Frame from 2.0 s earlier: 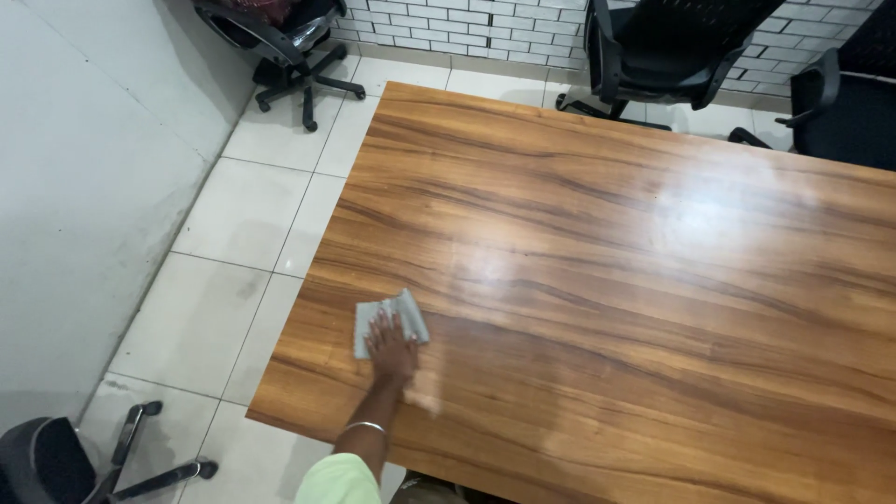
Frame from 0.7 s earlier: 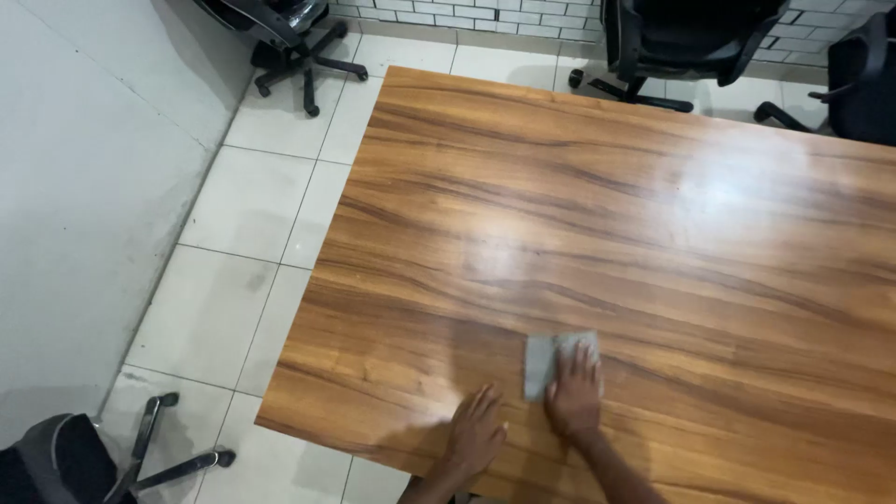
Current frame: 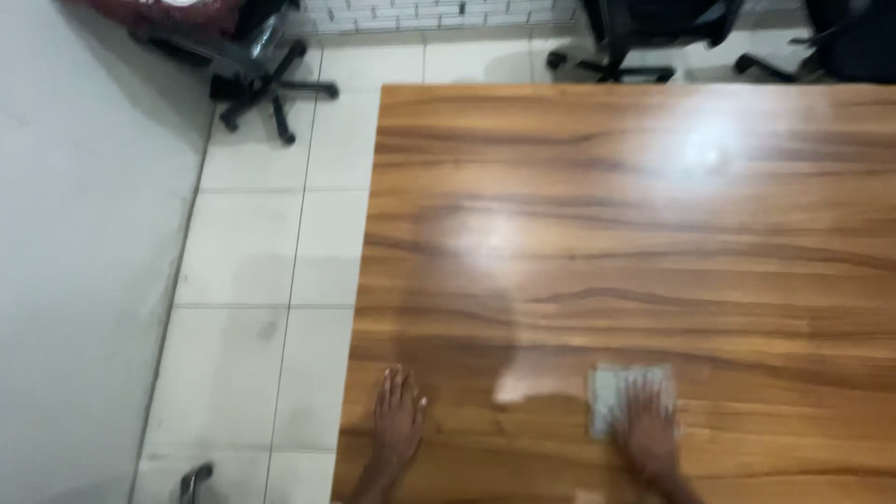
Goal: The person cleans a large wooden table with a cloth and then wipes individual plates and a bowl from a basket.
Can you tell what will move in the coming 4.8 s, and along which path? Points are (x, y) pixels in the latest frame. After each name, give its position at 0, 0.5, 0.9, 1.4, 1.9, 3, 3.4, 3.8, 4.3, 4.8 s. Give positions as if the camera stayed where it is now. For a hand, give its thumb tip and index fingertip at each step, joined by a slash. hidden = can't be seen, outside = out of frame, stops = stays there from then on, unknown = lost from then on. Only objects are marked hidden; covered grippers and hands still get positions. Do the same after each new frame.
grey cloth: (630, 399) (463, 360) (582, 332) (437, 335) (485, 184) (522, 150) (615, 4) (524, 12) (542, 17) (586, 24)
left hand: (425, 397)/(410, 368) (475, 351)/(466, 319) (443, 317)/(449, 285) (380, 255)/(392, 228) (408, 213)/(423, 189) outside outside outside outside outside
right hand: (612, 416)/(629, 384) (444, 389)/(453, 350) (555, 328)/(588, 310) (423, 343)/(449, 321) (461, 186)/(494, 173) (518, 140)/(544, 141) outside (525, 16)/(529, 31) (486, 4)/(481, 26) (609, 2)/(606, 36)

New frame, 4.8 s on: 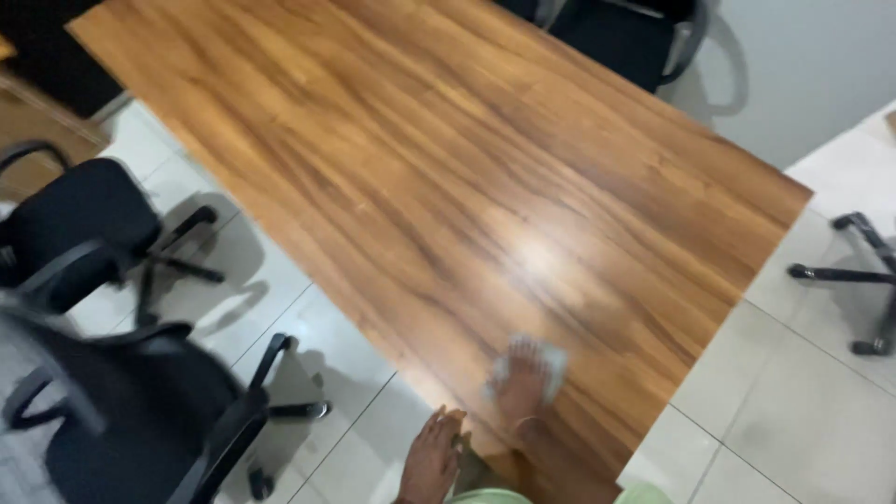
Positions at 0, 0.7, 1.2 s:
grey cloth: (528, 370) (534, 283) (460, 327)
left hand: (455, 447)/(456, 413) (430, 345)/(437, 319) (376, 291)/(386, 261)
right hand: (494, 377)/(518, 346) (498, 286)/(527, 267) (430, 345)/(456, 322)

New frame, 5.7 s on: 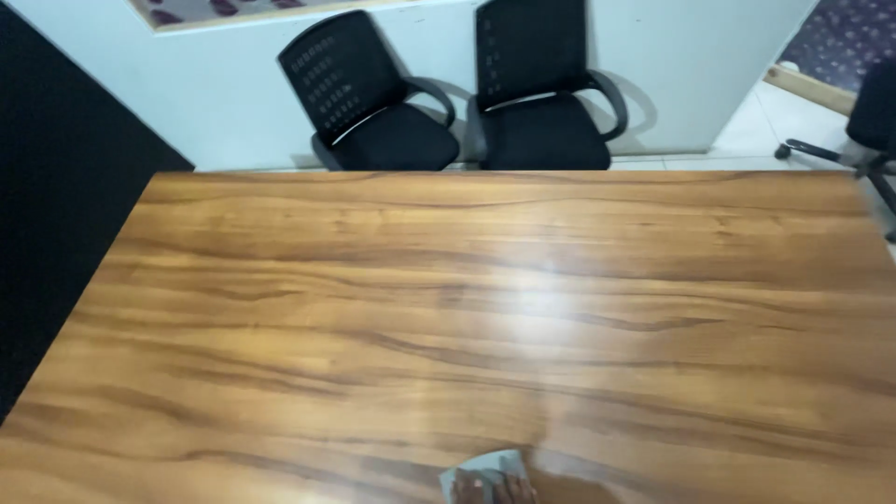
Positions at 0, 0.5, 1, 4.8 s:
grey cloth: hidden hidden (570, 423) outside

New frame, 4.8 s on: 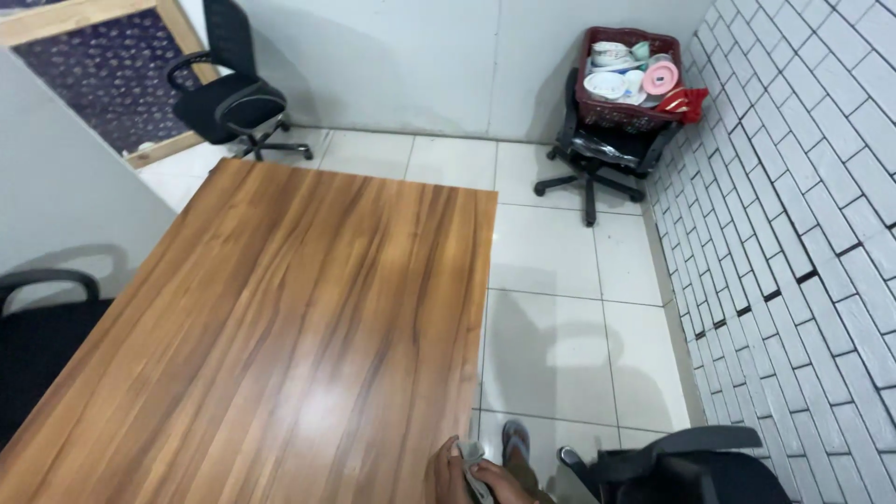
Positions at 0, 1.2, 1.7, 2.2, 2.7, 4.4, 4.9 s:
grey cloth: (475, 473) (535, 228) (591, 152) (640, 120) (655, 98) (600, 48) (562, 88)
clear patterned jug with pink lid: (661, 74) (661, 74) (661, 74) (661, 74) (631, 75) (563, 54) (563, 50)
left hand: (461, 454)/(459, 439) (494, 223)/(496, 232) (550, 98)/(555, 112) (614, 92)/(611, 101) (643, 58)/(632, 70) (566, 1)/(534, 13) (552, 41)/(526, 57)
right hand: (474, 463)/(461, 460) (549, 215)/(541, 230) (596, 137)/(592, 154) (640, 111)/(632, 124) (662, 89)/(662, 96) (605, 44)/(592, 57) unknown

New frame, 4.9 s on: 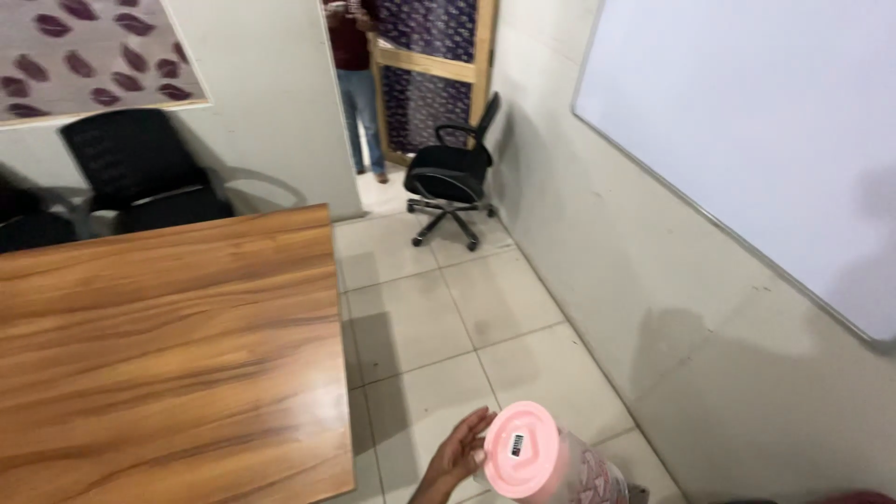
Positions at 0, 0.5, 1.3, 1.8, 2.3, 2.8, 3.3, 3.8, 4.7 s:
grey cloth: (573, 487) (467, 458) (312, 381) (307, 376) (303, 398) (266, 415) (280, 399) (281, 402) (308, 401)
clear patterned jug with pink lid: (557, 465) (416, 440) (279, 419) (266, 441) (262, 436) (252, 419) (263, 423) stops
left hand: (482, 448)/(483, 411) (350, 459)/(367, 467) (286, 433)/(280, 450) (263, 464)/(250, 487) (261, 453)/(248, 475) (251, 446)/(243, 467) (261, 442)/(250, 466) (248, 442)/(235, 465) (252, 443)/(243, 466)

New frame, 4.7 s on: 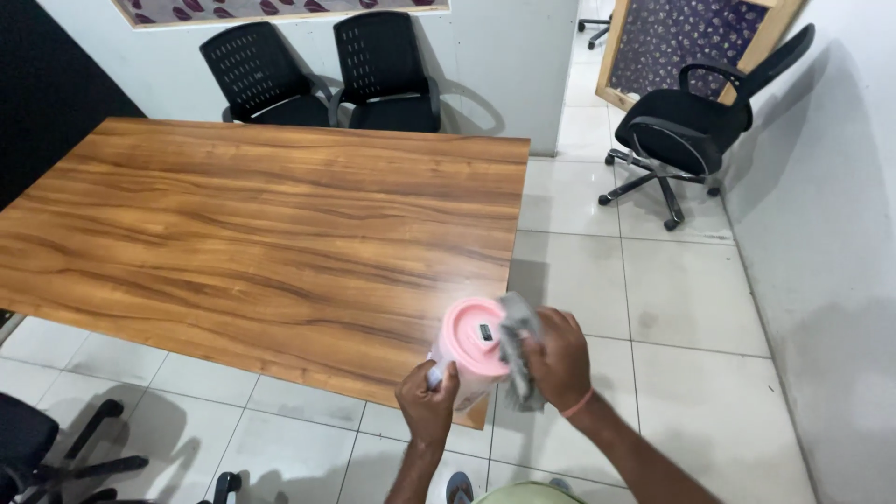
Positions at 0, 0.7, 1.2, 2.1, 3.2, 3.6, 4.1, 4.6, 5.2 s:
grey cloth: (521, 350) (479, 371) (518, 336) (500, 414) (503, 420) (451, 394) (465, 328) (462, 316) (373, 325)
clear patterned jug with pink lid: (469, 350) (443, 339) (480, 377) (428, 344) (428, 334) (451, 337) (438, 326) (430, 322) (332, 354)
left hand: (456, 365)/(442, 382) (397, 342)/(412, 379) (382, 346)/(400, 383) (356, 364)/(379, 386) (346, 365)/(379, 385) (383, 368)/(414, 391) (409, 366)/(443, 373) (436, 364)/(445, 362) (374, 394)/(355, 401)
right hand: (524, 335)/(523, 319) (485, 464)/(462, 433) (529, 384)/(513, 345) (508, 437)/(499, 388) (547, 391)/(516, 387) (461, 408)/(446, 366) (460, 353)/(443, 333) (475, 342)/(466, 310) (386, 341)/(380, 316)

